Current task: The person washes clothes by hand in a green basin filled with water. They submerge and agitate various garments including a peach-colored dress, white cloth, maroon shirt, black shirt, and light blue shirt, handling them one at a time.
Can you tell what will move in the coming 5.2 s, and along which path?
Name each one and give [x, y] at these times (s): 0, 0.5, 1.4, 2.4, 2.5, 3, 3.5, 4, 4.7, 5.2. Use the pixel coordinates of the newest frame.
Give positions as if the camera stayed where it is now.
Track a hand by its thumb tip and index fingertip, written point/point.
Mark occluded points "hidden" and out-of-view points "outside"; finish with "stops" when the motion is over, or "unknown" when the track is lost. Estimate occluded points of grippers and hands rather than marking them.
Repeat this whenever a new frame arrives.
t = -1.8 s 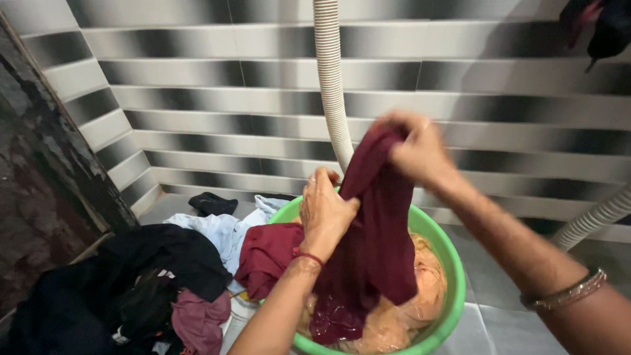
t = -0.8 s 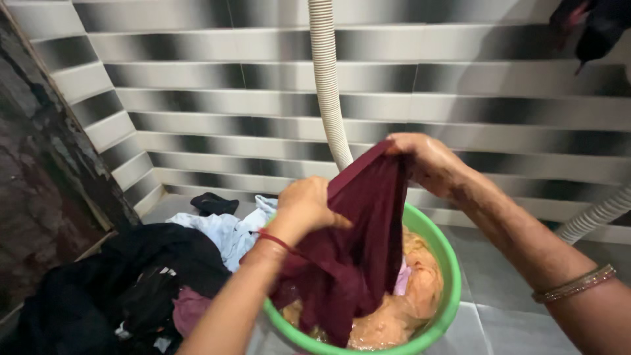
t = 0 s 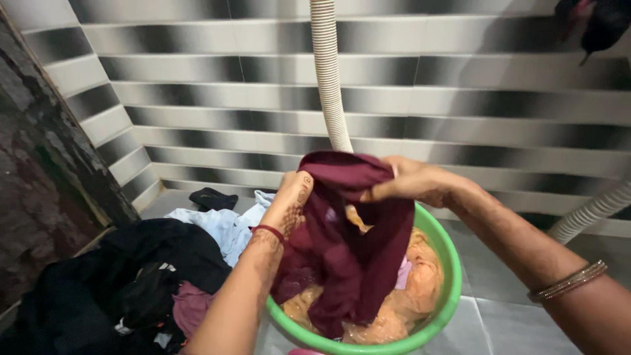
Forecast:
maroon shirt: [350, 242] [353, 242] [366, 232] [381, 193] [394, 189] [361, 261] [342, 234] [358, 246] [337, 257] [356, 208]
left hand: [317, 171]/[324, 182] [358, 206]/[360, 194] [328, 243]/[327, 221] [347, 203]/[339, 197] [338, 188]/[339, 186] [338, 172]/[343, 176] [287, 161]/[289, 163] [375, 188]/[338, 172] [331, 130]/[320, 138] [265, 151]/[261, 145]
right hand: [368, 199]/[354, 188] [377, 172]/[366, 177] [446, 107]/[445, 109] [414, 81]/[415, 83] [421, 81]/[427, 81] [384, 233]/[371, 221] [386, 186]/[374, 169] [375, 86]/[390, 75] [354, 202]/[341, 194] [493, 59]/[481, 46]

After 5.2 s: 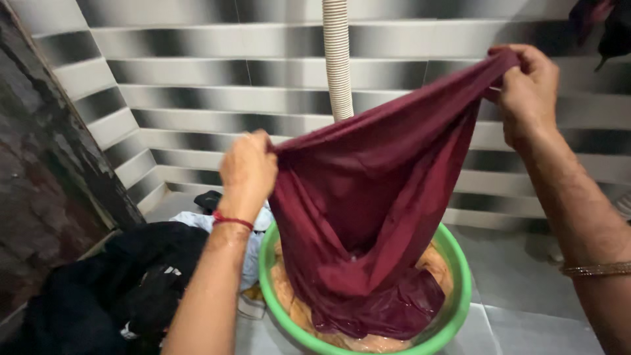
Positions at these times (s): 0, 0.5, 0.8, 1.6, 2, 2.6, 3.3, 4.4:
maroon shirt: [365, 212] [362, 273] [367, 278] [361, 271] [361, 276] [346, 255] [364, 270] [364, 270]
black garment with white stripes: [154, 299] [154, 299] [154, 299] [154, 299] [154, 299] [154, 299] [166, 296] [310, 215]
left hand: [272, 154]/[268, 148] [330, 255]/[328, 239] [332, 236]/[321, 237] [347, 282]/[341, 249] [349, 268]/[339, 252] [285, 248]/[286, 247] [170, 232]/[157, 234] [281, 144]/[291, 147]
right hand: [504, 61]/[491, 47] [381, 264]/[371, 257] [383, 231]/[378, 233] [372, 287]/[359, 245] [372, 274]/[361, 246] [351, 293]/[344, 278] [240, 276]/[242, 252] [337, 190]/[327, 174]

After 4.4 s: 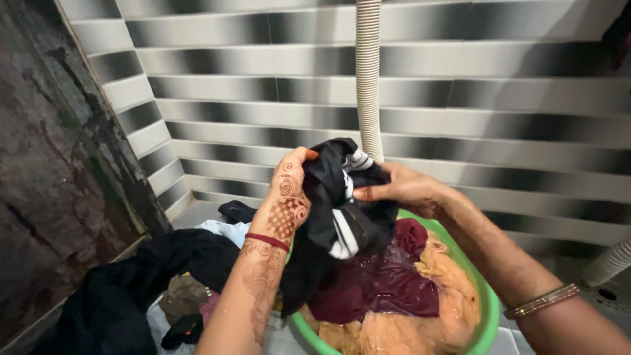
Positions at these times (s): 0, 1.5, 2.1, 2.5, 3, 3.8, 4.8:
black garment with white stripes: [335, 217] [329, 238] [316, 244] [322, 215] [321, 220] [343, 244] [347, 234]
left hand: [308, 150]/[317, 153] [320, 196]/[329, 201] [344, 191]/[335, 189] [385, 200]/[360, 181] [282, 187]/[271, 196] [376, 193]/[351, 174] [337, 168]/[346, 175]
right hand: [361, 195]/[351, 180] [345, 199]/[361, 166] [333, 222]/[333, 218] [370, 207]/[360, 201] [382, 168]/[380, 174] [349, 213]/[345, 213] [363, 205]/[364, 206]

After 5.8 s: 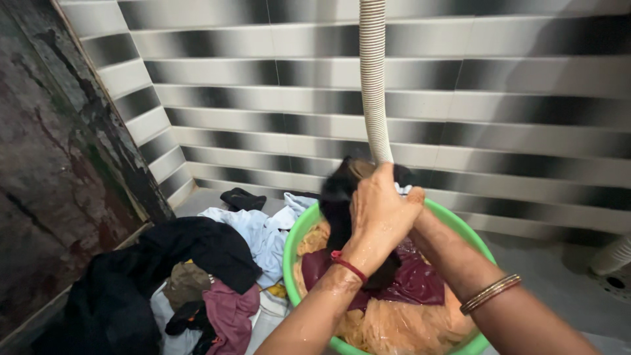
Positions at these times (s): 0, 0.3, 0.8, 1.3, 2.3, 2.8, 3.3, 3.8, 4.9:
black garment with white stripes: [350, 202] [369, 188] [387, 232] [362, 220] [393, 278] [389, 282] [385, 270] stops
black underwear with orange waistband: [192, 321] [192, 321] [192, 321] [192, 321] [192, 321] [192, 321] [192, 321] [193, 336] [306, 219]
left hand: [420, 193]/[400, 182] [442, 201]/[417, 188] [382, 158]/[362, 157] [282, 187]/[269, 195] [377, 291]/[364, 256] [360, 282]/[356, 276] [323, 250]/[318, 240] [190, 325]/[181, 328] [311, 179]/[312, 188]
right hand: [399, 190]/[382, 192] [382, 181]/[371, 185] [373, 183]/[365, 188] [458, 166]/[461, 163] [399, 284]/[382, 262] [402, 287]/[395, 281] [381, 217]/[366, 207] [234, 303]/[230, 291] [315, 207]/[310, 202]

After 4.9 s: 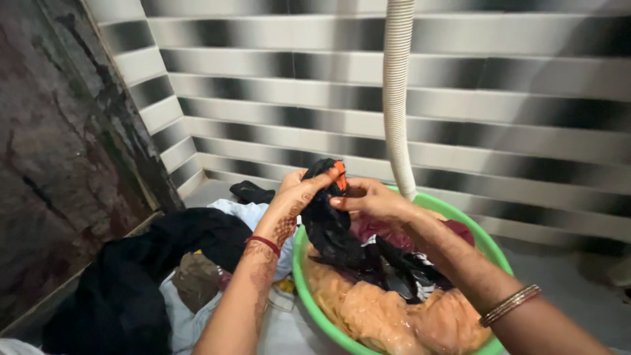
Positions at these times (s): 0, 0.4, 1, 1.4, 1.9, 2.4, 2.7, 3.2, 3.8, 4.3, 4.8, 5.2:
black underwear with orange waistband: [328, 212] [371, 190] [380, 185] [372, 196] [397, 173] [428, 175] [427, 184] [380, 215] [405, 214] [416, 215] [397, 256] [396, 252]
left hand: [331, 171]/[331, 180] [340, 141]/[345, 158] [354, 186]/[344, 194] [349, 157]/[357, 162] [340, 173]/[330, 191] [394, 193]/[402, 156] [380, 181]/[385, 176] [364, 152]/[355, 150] [364, 205]/[356, 204] [369, 199]/[366, 198] [395, 292]/[386, 258] [392, 279]/[389, 263]
right hand: [335, 200]/[329, 195] [385, 180]/[384, 164] [410, 154]/[397, 159] [392, 182]/[388, 173] [418, 127]/[404, 138] [437, 124]/[434, 132] [436, 140]/[428, 145] [383, 200]/[374, 182] [451, 158]/[454, 152] [466, 173]/[458, 162] [400, 289]/[392, 257] [398, 283]/[397, 265]

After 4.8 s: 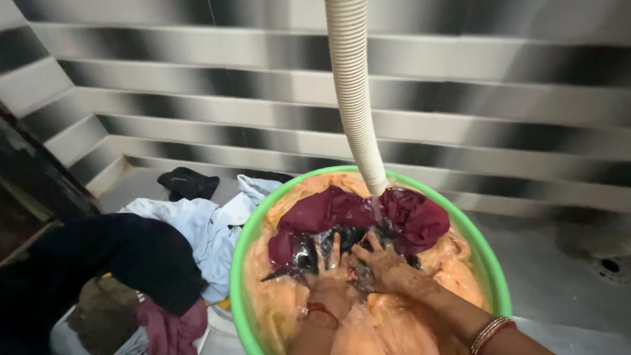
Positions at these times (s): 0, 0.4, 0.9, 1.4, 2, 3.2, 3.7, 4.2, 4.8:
black underwear with orange waistband: [357, 254] [356, 249] [339, 287] [339, 287] [339, 287] [339, 287] [339, 287] hidden hidden
mauve pink garment: [173, 327] [173, 327] [173, 327] outside [168, 277] [283, 240] [394, 244] [342, 186] [322, 179]
left hand: [359, 289]/[346, 250] [354, 274]/[351, 255] [259, 225]/[255, 219] [171, 345]/[161, 339] [169, 192]/[170, 193] [287, 70]/[273, 84] [409, 138]/[363, 137] [393, 234]/[389, 233] [349, 169]/[340, 146]
right hand: [364, 286]/[353, 248] [362, 277]/[359, 256] [312, 211]/[313, 193] [173, 343]/[166, 320] [185, 233]/[181, 230] [342, 138]/[338, 115] [323, 185]/[315, 162] [331, 180]/[324, 158] [325, 261]/[316, 242]

